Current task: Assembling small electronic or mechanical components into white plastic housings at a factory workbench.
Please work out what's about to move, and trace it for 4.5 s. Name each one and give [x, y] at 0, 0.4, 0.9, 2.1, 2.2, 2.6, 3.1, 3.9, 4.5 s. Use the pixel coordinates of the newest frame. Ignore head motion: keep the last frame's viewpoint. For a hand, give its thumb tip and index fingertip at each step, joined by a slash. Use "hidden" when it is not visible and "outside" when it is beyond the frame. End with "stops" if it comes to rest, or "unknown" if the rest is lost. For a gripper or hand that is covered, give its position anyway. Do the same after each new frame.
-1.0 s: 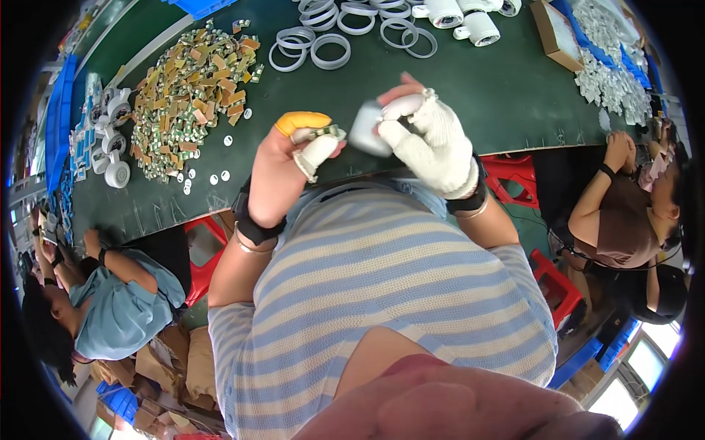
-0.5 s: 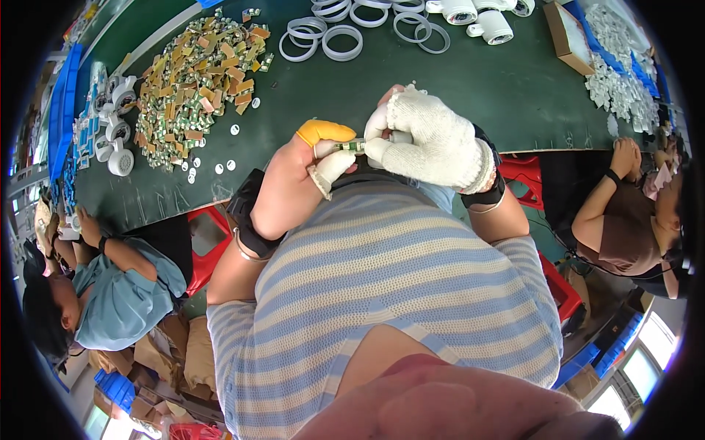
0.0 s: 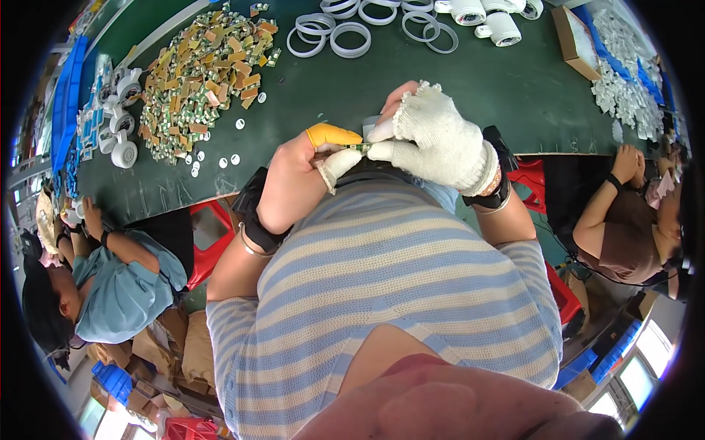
white plastic housing: [376, 133] [379, 128] hidden [102, 160] stops
white plastic housing: hidden hidden hidden [283, 118] [287, 122] [351, 139] [317, 109] [337, 108] [367, 139]
gray plastic ring: [350, 40] [350, 40] [350, 40] [401, 25] [407, 29] [395, 109] [380, 91] [352, 132] [371, 134]
left hand: [354, 160]/[353, 143] [354, 154]/[352, 139] [88, 131]/[83, 124] [264, 125]/[281, 95] [271, 128]/[283, 95] [346, 155]/[368, 102] [302, 111]/[303, 71] [358, 170]/[312, 76] [386, 176]/[381, 111]
right hand: [375, 155]/[375, 136] [369, 152]/[370, 140] [418, 98]/[413, 86] [391, 49]/[397, 51] [400, 51]/[401, 58] [442, 81]/[414, 109] [399, 128]/[397, 103] [384, 130]/[369, 114] [359, 139]/[359, 96]

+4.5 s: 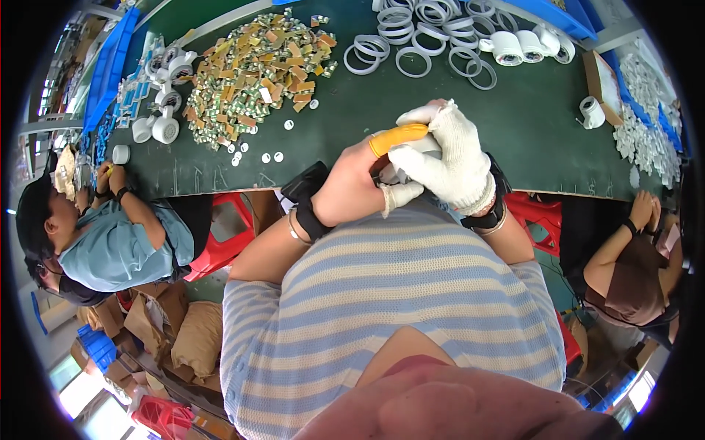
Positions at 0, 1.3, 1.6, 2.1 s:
white plastic housing: [405, 156] [447, 122] stops
gray plastic ring: [410, 152] [450, 119] stops
gray plastic ring: hidden hidden [492, 83] [486, 122]
left hand: [418, 192]/[421, 133] [156, 170]/[145, 162] [264, 116]/[253, 107] [327, 67]/[311, 65]
right hand: [400, 154]/[405, 116] [530, 79]/[519, 77] [491, 84]/[482, 83] [479, 132]/[473, 125]

